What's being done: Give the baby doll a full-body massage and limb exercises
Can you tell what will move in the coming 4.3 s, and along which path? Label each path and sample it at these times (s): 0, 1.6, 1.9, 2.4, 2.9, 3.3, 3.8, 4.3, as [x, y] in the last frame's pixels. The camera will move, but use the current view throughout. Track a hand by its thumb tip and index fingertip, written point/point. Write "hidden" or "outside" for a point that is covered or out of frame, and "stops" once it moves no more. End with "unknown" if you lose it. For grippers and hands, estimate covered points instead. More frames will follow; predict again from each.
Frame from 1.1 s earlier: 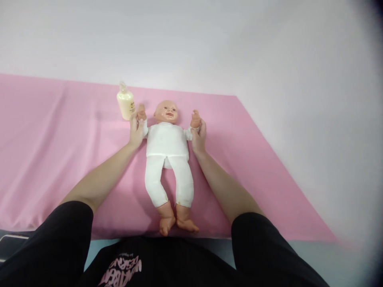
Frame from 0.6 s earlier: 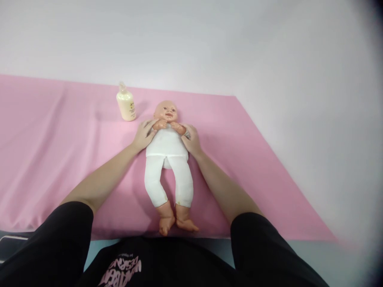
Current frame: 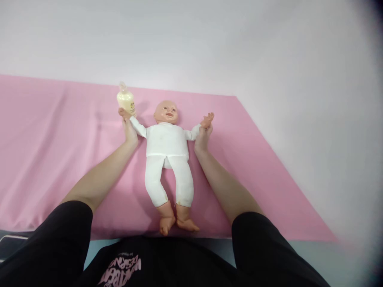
left hand: [125, 117]/[128, 114] [122, 117]/[129, 113] [144, 121]/[142, 112] [149, 123]/[147, 114] [133, 115]/[138, 114] [159, 129]/[158, 119] [134, 116]/[136, 114] [142, 119]/[141, 113]
right hand: [201, 127]/[207, 118] [204, 127]/[211, 118] [189, 130]/[195, 118] [185, 131]/[189, 118] [198, 125]/[204, 116] [181, 135]/[178, 123] [197, 126]/[203, 116] [194, 128]/[201, 117]

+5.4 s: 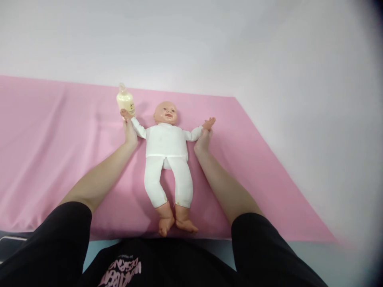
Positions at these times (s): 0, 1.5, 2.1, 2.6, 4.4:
left hand: [127, 116]/[132, 117] [142, 121]/[139, 112] [149, 125]/[147, 115] unknown
right hand: [203, 128]/[206, 120] [191, 129]/[196, 118] [184, 132]/[187, 120] [204, 128]/[207, 121] [193, 127]/[200, 119]

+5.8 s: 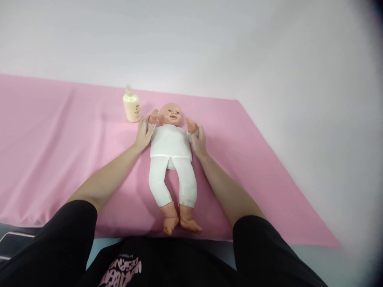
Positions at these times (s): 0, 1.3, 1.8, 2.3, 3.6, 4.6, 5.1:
left hand: [154, 125]/[152, 115] [162, 130]/[161, 121] unknown
right hand: [190, 133]/[192, 124] [185, 137]/[184, 127] [203, 129]/[209, 120] [195, 130]/[200, 121] [204, 128]/[207, 119] [198, 129]/[204, 120] [196, 131]/[200, 121]

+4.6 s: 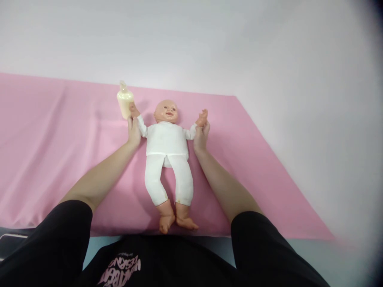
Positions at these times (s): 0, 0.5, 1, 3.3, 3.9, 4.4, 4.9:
left hand: [136, 115]/[137, 114] [140, 117]/[140, 114] [157, 129]/[157, 119] [149, 125]/[149, 113] [150, 125]/[149, 113] [138, 118]/[133, 107] [152, 132]/[160, 120]
right hand: [195, 126]/[200, 117] [193, 128]/[197, 118] [182, 134]/[182, 123] [188, 130]/[189, 116] [186, 130]/[184, 118] [198, 125]/[202, 114] [183, 135]/[176, 122]

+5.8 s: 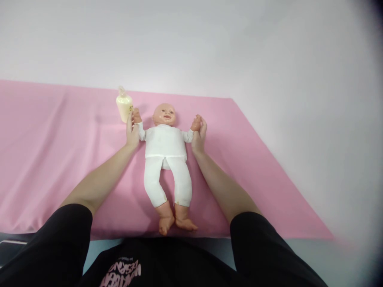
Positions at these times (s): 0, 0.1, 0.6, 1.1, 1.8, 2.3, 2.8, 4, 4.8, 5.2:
left hand: [136, 120]/[132, 111] [140, 122]/[137, 111] [152, 130]/[154, 120] [129, 121]/[129, 116] [156, 132]/[154, 121] [134, 121]/[129, 117] [151, 129]/[146, 116] [150, 128]/[145, 115] [150, 127]/[144, 112] [149, 127]/[146, 118]
right hand: [195, 127]/[199, 117] [192, 128]/[195, 117] [183, 135]/[177, 124] [202, 128]/[211, 119] [178, 135]/[178, 122] [196, 128]/[209, 118] [183, 133]/[184, 121] unknown

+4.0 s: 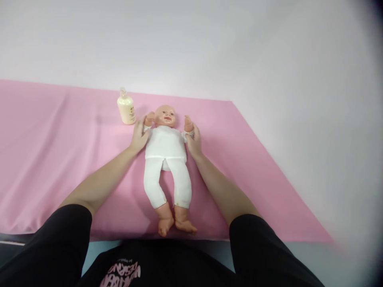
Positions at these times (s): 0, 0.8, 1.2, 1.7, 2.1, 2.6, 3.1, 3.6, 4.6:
left hand: [150, 129]/[146, 117] [150, 128]/[144, 114] [150, 129]/[147, 119] [150, 129]/[140, 115] [160, 144]/[160, 138] [151, 129]/[146, 115] [149, 127]/[148, 118] [162, 144]/[158, 133] [149, 128]/[149, 117]

